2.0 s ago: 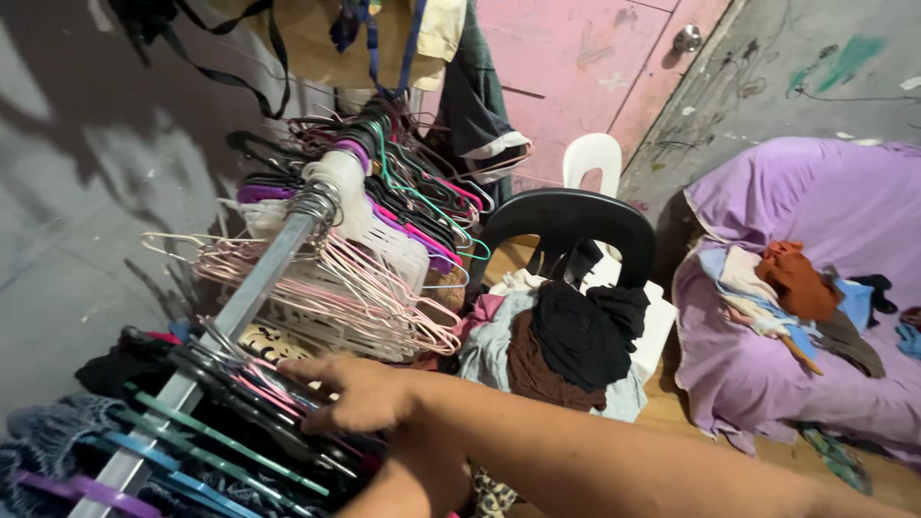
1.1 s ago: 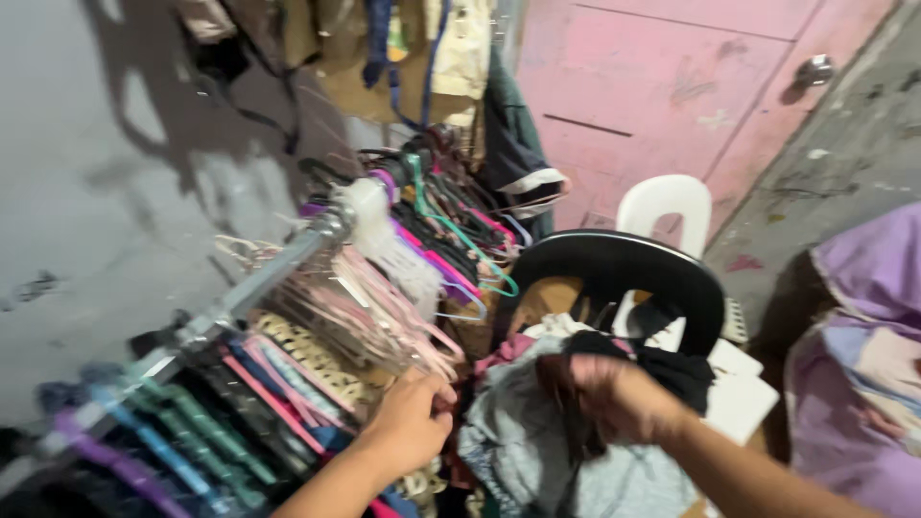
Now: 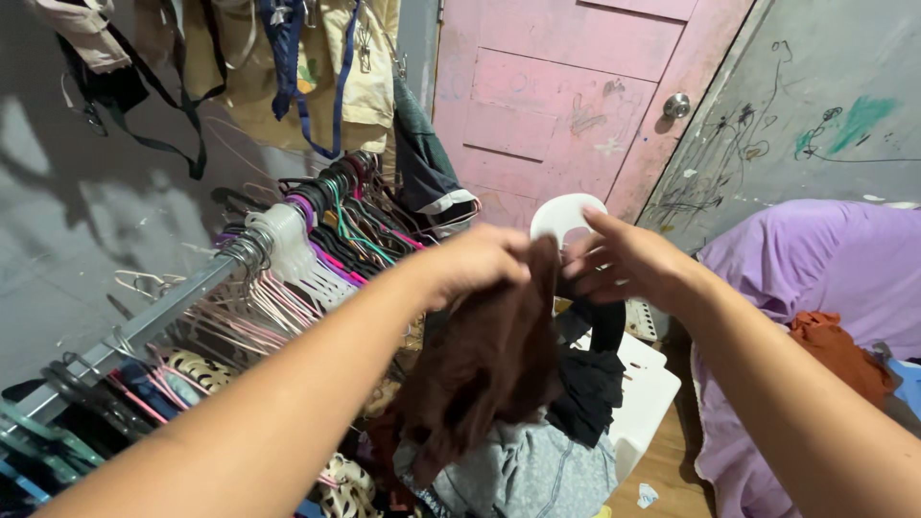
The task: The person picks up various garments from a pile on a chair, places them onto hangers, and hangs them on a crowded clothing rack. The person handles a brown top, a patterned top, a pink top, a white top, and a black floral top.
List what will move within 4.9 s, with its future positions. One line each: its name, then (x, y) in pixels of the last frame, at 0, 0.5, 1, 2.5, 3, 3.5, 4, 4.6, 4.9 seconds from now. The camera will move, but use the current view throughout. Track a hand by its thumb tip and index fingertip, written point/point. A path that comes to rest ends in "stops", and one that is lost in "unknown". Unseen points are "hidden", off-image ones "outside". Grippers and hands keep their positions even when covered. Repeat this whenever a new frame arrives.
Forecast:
brown top: (482, 360) (503, 369) (549, 397) (490, 409) (492, 417) (486, 372) (477, 396) (384, 399) (395, 257)
left hand: (529, 272)/(540, 266) (412, 373)/(405, 358) (422, 382)/(414, 365) (407, 458)/(387, 452) (400, 455)/(401, 441) (419, 370)/(400, 360) (503, 292)/(465, 289) (420, 352)/(403, 331) (308, 192)/(368, 184)
right hand: (587, 225)/(573, 260) (634, 234)/(624, 232) (671, 345)/(668, 351) (600, 462)/(594, 459) (589, 468)/(600, 461) (571, 367)/(563, 365) (507, 382)/(516, 356) (440, 295)/(423, 279) (479, 338)/(478, 328)

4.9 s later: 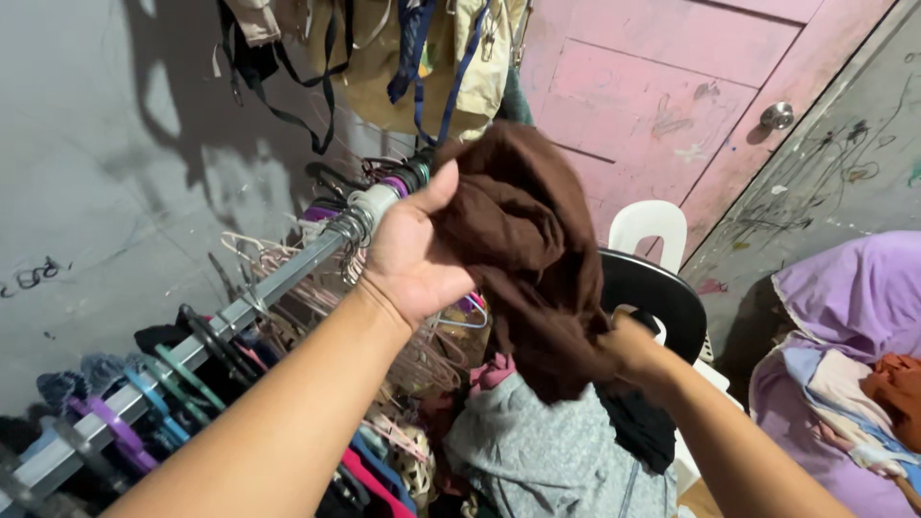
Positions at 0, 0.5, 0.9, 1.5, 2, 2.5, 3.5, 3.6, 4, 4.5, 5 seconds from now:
brown top: (530, 252) (626, 302) (541, 354) (544, 354) (438, 417) (378, 402) (429, 395) (473, 384) (688, 362) (890, 338) (790, 294)
left hand: (463, 179)/(517, 176) (539, 171)/(585, 167) (495, 297)/(479, 288) (374, 343)/(395, 323) (330, 375)/(322, 358) (332, 331)/(320, 318) (398, 297)/(389, 285) (428, 278)/(418, 268) (631, 240)/(628, 210) (757, 232)/(768, 208) (689, 221)/(699, 218)
right hand: (572, 341)/(569, 330) (611, 220)/(576, 220) (676, 368)/(652, 361) (678, 312)/(679, 324) (485, 312)/(483, 305) (411, 349)/(428, 340) (515, 395)/(525, 377) (579, 380)/(588, 357) (883, 353)/(877, 333) outside outside

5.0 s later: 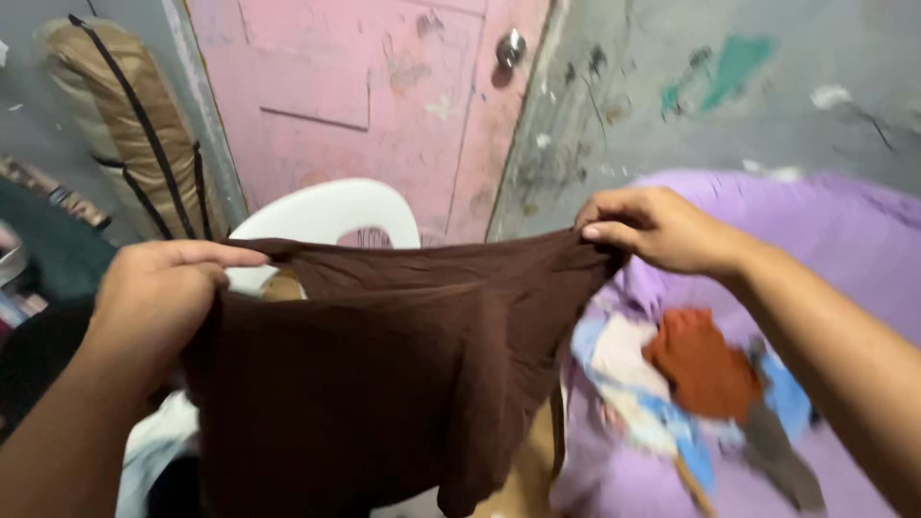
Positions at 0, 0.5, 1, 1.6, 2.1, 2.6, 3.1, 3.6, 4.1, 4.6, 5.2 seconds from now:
brown top: (396, 367) (377, 186) (376, 150) (171, 319) (213, 268) (144, 236) (280, 182) (436, 209) (358, 189) (201, 333) outside
left hand: (225, 280)/(262, 263) (264, 133)/(246, 122) (387, 62)/(393, 72) (177, 270)/(157, 268) (176, 208)/(148, 214) (155, 186)/(132, 187) (270, 139)/(261, 139) (409, 147)/(410, 155) (319, 99)/(286, 98) outside unknown
right hand: (590, 241)/(588, 245) (504, 119)/(512, 113) (416, 45)/(411, 47) (470, 92)/(469, 104) (477, 100)/(468, 102) (480, 103)/(470, 110) (497, 78)/(481, 89) (472, 96)/(477, 105) (345, 118)/(333, 141) (217, 89)/(207, 76) outside

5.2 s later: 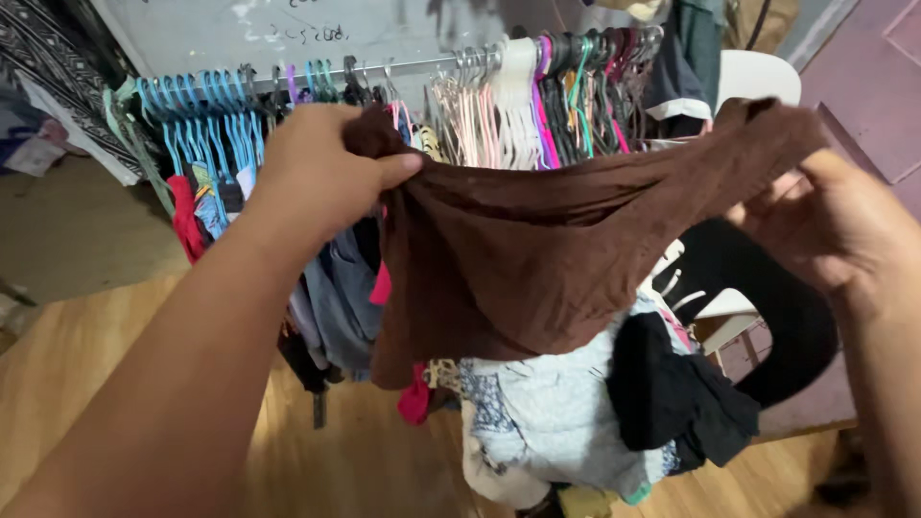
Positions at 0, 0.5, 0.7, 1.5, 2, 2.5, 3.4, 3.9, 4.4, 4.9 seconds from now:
brown top: (532, 252) (442, 218) (403, 224) (325, 127) (320, 126) (334, 133) (335, 150) (327, 160) (335, 199) (315, 276)
pink wire hanger: hidden hidden hidden hidden hidden hidden (447, 159) (488, 231) (580, 336) (673, 441)
pale pink wire hanger: hidden hidden hidden hidden hidden hidden hidden (446, 217) (489, 292) (527, 409)
left hand: (412, 160)/(390, 153) (325, 129)/(326, 133) (335, 98)/(354, 95) (342, 59)/(369, 44) (336, 59)/(363, 48) (361, 68)/(386, 57) (351, 74)/(378, 68) (359, 99)/(386, 96) (373, 154)/(401, 153) (363, 223)/(393, 219)
right hand: (775, 141)/(756, 141) (593, 180)/(591, 189) (535, 208)/(547, 203) (460, 198)/(467, 203) (442, 196)/(439, 204) (466, 197)/(486, 197) (463, 153)/(476, 186) (507, 262)/(517, 304) (653, 401)/(658, 431) (824, 508)/outside

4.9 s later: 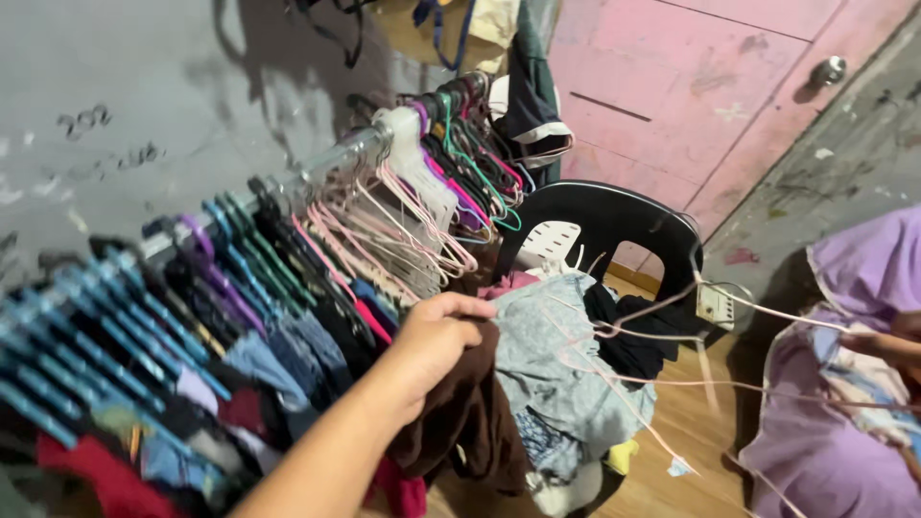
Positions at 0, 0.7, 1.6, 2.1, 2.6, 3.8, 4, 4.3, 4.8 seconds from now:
brown top: (463, 417) (449, 429) (463, 303) (500, 305) (439, 132) (555, 282) (617, 278) (621, 352) (610, 401)
pink wire hanger: (719, 338) (637, 301) (699, 248) (623, 235) (667, 169) (634, 253) (640, 226) (666, 255) (596, 318)
pale pink wire hanger: (633, 388) (562, 323) (609, 288) stops
bunch of clothes on pink hangers: (353, 295) (353, 295) (353, 295) (353, 295) (353, 295) (353, 295) (353, 295) (353, 295) (373, 314)
left hand: (476, 337)/(492, 316) (489, 352)/(506, 329) (545, 212)/(550, 176) (498, 147)/(557, 81) (459, 221)/(456, 170) (582, 418)/(574, 384) (699, 350)/(666, 334) (643, 284)/(640, 258) (358, 303)/(368, 273)
right hand: (830, 316)/(821, 357) (705, 317)/(728, 343) (831, 339)/(875, 386) (755, 153)/(756, 190) outside (669, 139)/(649, 135) (650, 150)/(625, 158) (665, 145)/(637, 171) (550, 258)/(539, 270)

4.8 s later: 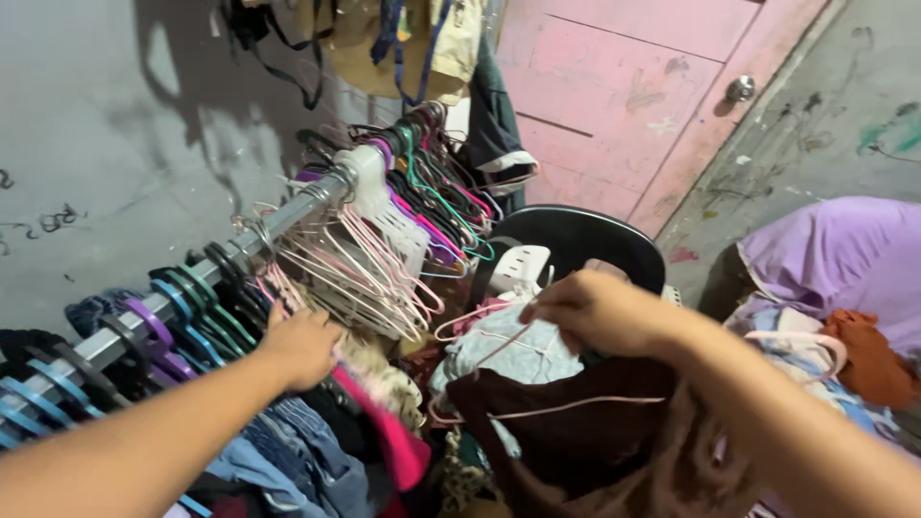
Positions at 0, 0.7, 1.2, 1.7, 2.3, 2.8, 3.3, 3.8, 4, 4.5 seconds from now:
brown top: (604, 439) (377, 330) (364, 315) (342, 323) (342, 323) (342, 323) (342, 323) (342, 323) (342, 323) hidden
pink wire hanger: (590, 367) (328, 280) (328, 263) (314, 287) hidden hidden hidden hidden hidden hidden
pale pink wire hanger: (504, 328) (504, 328) (504, 328) (504, 328) (504, 328) (592, 263) (728, 288) (737, 301) (734, 316) (861, 245)
black garment: (609, 349) (609, 349) (609, 349) (609, 349) (609, 349) (609, 349) (609, 349) (603, 351) (709, 390) (774, 374)
light blue patterned top: (511, 353) (511, 353) (511, 353) (511, 353) (511, 353) (511, 353) (511, 353) (511, 353) (511, 353) (550, 376)
bunch of clothes on pink hangers: (353, 381) (332, 380) (343, 381) (348, 384) (358, 400) (342, 365) (342, 365) (342, 365) (342, 365) hidden
left hand: (333, 366)/(339, 331) (335, 370)/(329, 344) (355, 393)/(341, 344) (337, 390)/(348, 355) (363, 392)/(369, 372) (517, 373)/(514, 335) (664, 434)/(666, 431) (613, 331)/(614, 344) (694, 358)/(704, 384) (549, 338)/(537, 328)
right hand: (540, 313)/(528, 323) (326, 227)/(328, 229) (342, 249)/(332, 243) (360, 291)/(351, 273) (576, 374)/(562, 382) (661, 336)/(655, 342) (754, 319)/(729, 330) (722, 379)/(718, 384) (709, 361)/(699, 368) (815, 335)/(772, 328)

